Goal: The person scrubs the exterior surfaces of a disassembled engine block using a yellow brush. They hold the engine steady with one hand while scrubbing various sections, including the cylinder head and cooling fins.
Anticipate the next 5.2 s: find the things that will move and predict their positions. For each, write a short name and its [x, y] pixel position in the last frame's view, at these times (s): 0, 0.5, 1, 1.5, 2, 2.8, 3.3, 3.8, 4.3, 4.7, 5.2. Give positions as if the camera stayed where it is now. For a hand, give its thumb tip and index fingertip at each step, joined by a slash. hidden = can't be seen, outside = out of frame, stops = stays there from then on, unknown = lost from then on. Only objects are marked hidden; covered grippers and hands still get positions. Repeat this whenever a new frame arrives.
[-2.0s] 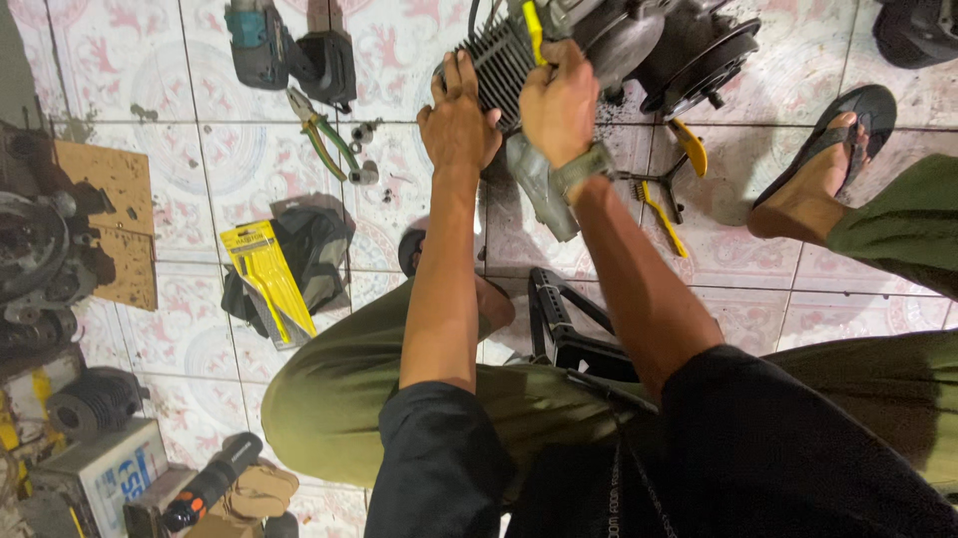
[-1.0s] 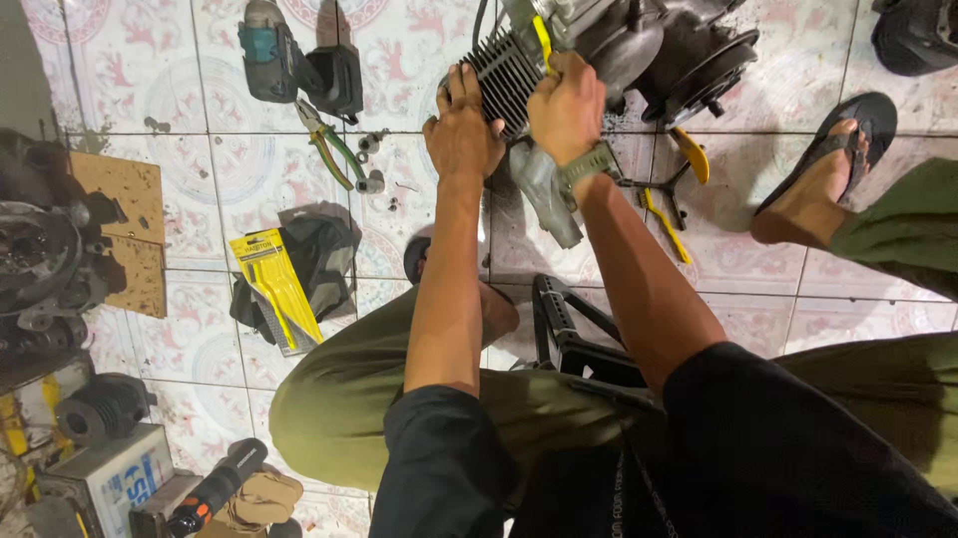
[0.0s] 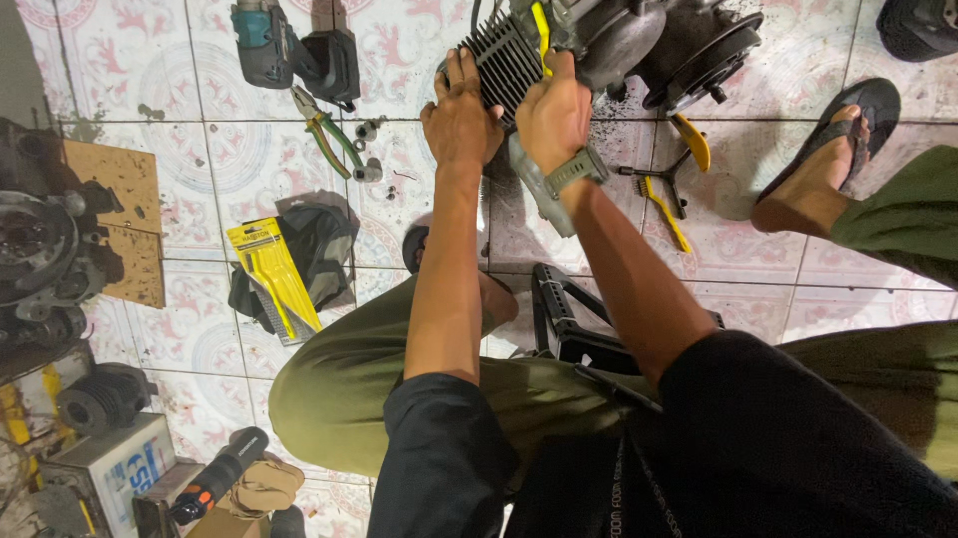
yellow wire brush: [543, 40] [543, 42] [545, 38] [549, 52] [549, 58] [548, 53] [548, 46] [552, 77] [562, 107] [569, 82] [565, 75]
right hand: [550, 95]/[543, 59] [551, 94]/[543, 62] [553, 83]/[544, 56] [558, 99]/[553, 70] [546, 110]/[551, 80] [548, 98]/[550, 68] [547, 86]/[548, 63] [548, 123]/[553, 97] [569, 147]/[569, 125] [587, 111]/[577, 105] [576, 108]/[575, 99]

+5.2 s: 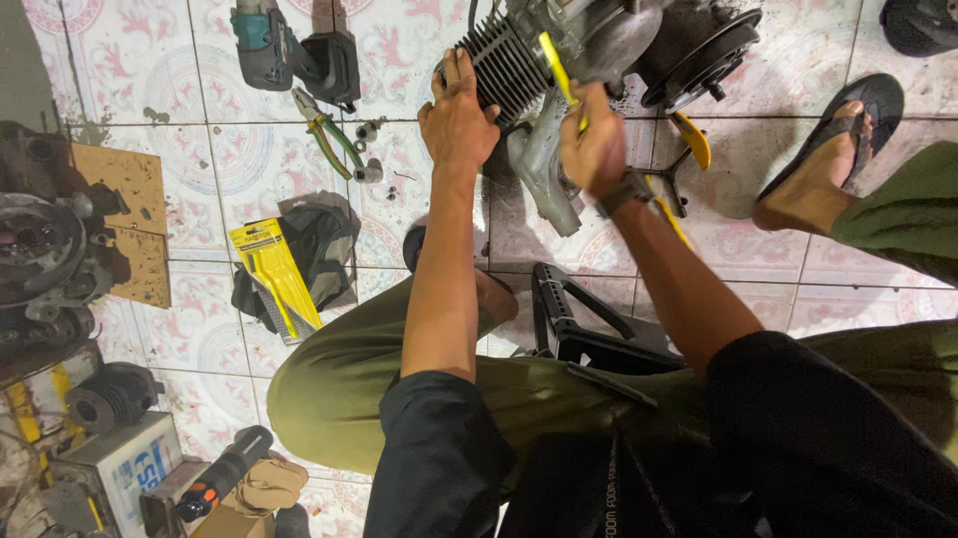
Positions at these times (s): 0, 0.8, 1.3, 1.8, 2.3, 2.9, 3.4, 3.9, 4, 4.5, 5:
yellow wire brush: [561, 75] [550, 86] [562, 78] [551, 84] [559, 76] [558, 78] [560, 76] [563, 84] [577, 122] [567, 95] [565, 107]
right hand: [572, 108]/[571, 99] [561, 120]/[555, 105] [576, 110]/[567, 92] [562, 118]/[556, 98] [573, 110]/[567, 93] [574, 110]/[566, 95] [577, 113]/[570, 93] [574, 131]/[570, 107] [587, 159]/[585, 141] [584, 136]/[580, 119] [579, 145]/[573, 123]

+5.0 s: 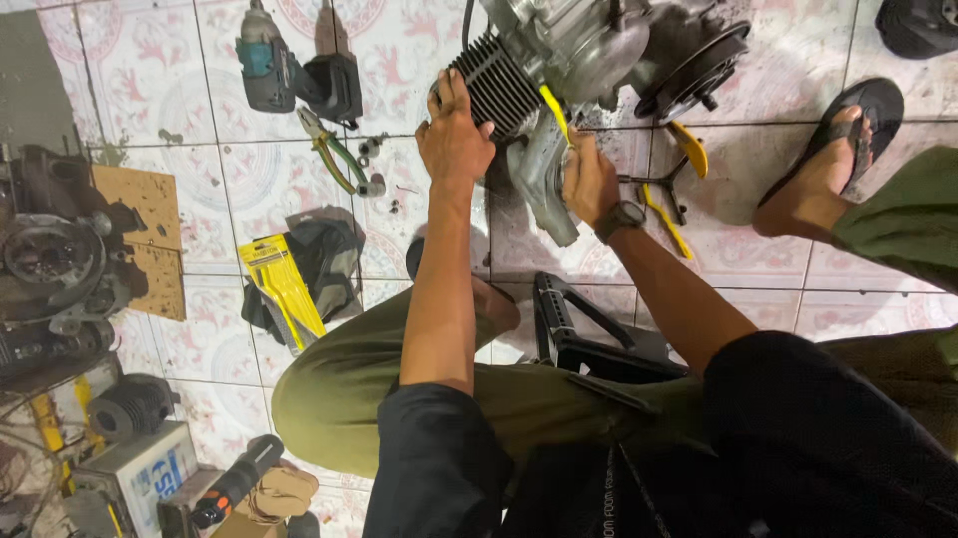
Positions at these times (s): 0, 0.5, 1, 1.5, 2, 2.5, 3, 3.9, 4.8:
yellow wire brush: [560, 118] [557, 114] [557, 110] [561, 118] [551, 92] [558, 97] [537, 97] [552, 84] [572, 140]
right hand: [575, 155]/[568, 133] [565, 149]/[565, 142] [569, 144]/[567, 135] [575, 150]/[570, 138] [565, 129]/[562, 118] [574, 131]/[569, 117] [551, 131]/[544, 118] [567, 121]/[565, 105] [582, 168]/[580, 164]

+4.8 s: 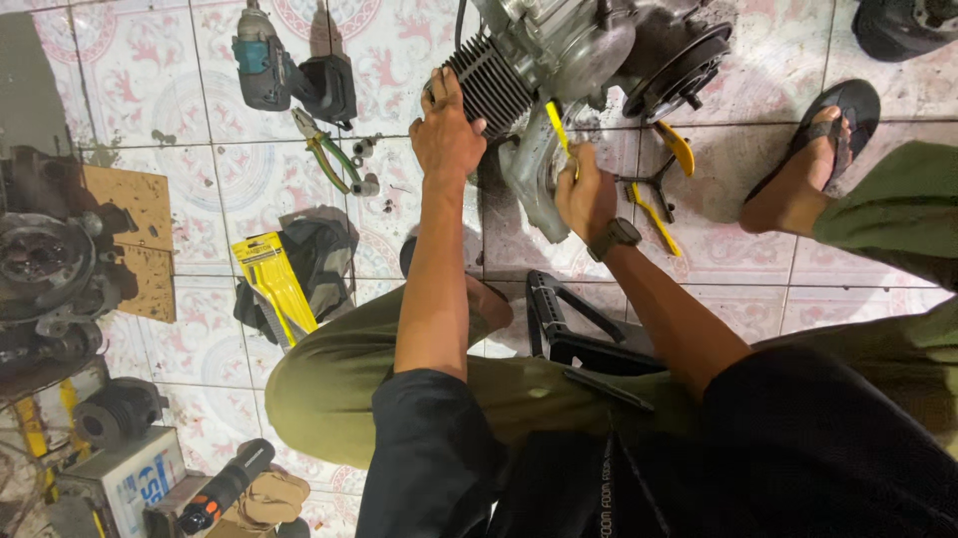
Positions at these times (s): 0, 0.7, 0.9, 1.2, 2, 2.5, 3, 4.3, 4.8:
yellow wire brush: [561, 136] [549, 108] [544, 105] [550, 105] [553, 113] [578, 128] [593, 144] [588, 117] [579, 114]
right hand: [572, 164]/[570, 159] [562, 141]/[559, 135] [557, 136]/[551, 128] [561, 137]/[557, 117] [569, 145]/[561, 132] [594, 149]/[590, 143] [611, 158]/[605, 144] [608, 128]/[600, 123] [606, 110]/[594, 109]

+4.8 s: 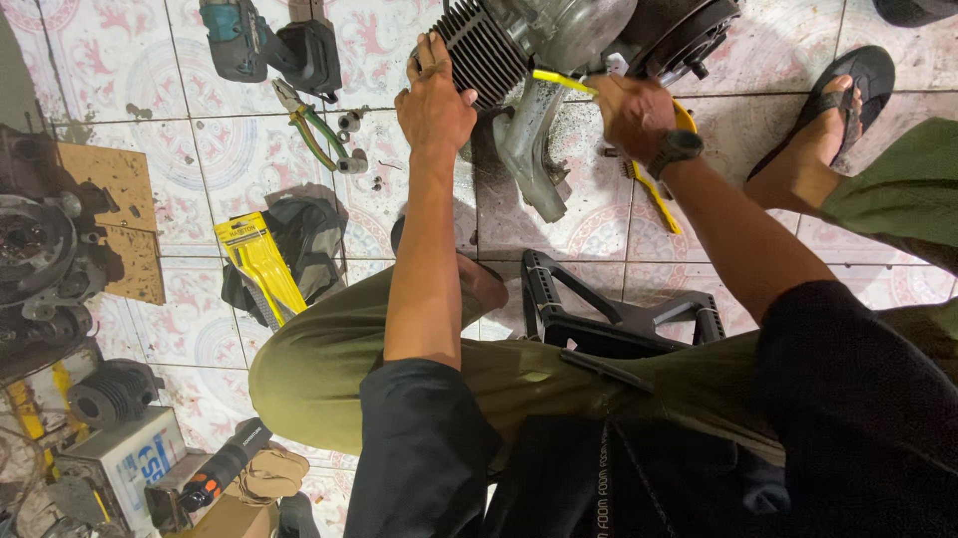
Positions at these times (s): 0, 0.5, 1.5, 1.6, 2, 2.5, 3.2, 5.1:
yellow wire brush: [573, 85] [585, 110] [571, 122] [576, 121] [563, 138] [582, 118] [561, 73] [553, 100]
right hand: [602, 81]/[589, 80] [622, 99]/[629, 113] [614, 104]/[592, 113] [631, 103]/[607, 116] [607, 119]/[579, 124] [608, 123]/[612, 119] [573, 80]/[567, 102] [566, 124]/[561, 105]

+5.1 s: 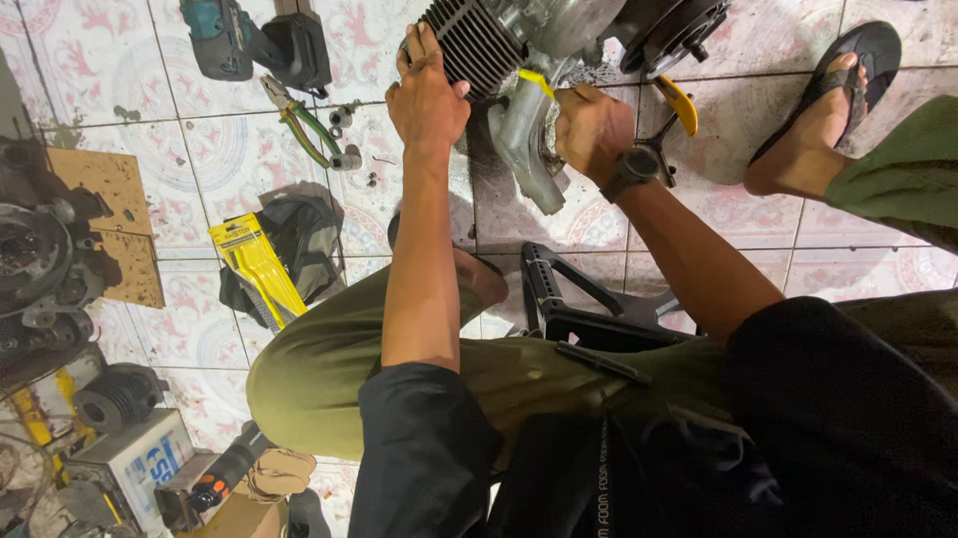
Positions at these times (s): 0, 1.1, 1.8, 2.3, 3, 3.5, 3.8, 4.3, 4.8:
yellow wire brush: [548, 90] [536, 89] [550, 73] [546, 78] [545, 81] [554, 99] [572, 103] [538, 74] [535, 74]
right hand: [562, 114]/[556, 95] [561, 108]/[539, 103] [564, 105]/[555, 87] [561, 103]/[550, 93] [554, 94]/[561, 105] [569, 118]/[580, 121] [584, 118]/[593, 126] [543, 83]/[549, 89] [541, 87]/[547, 94]

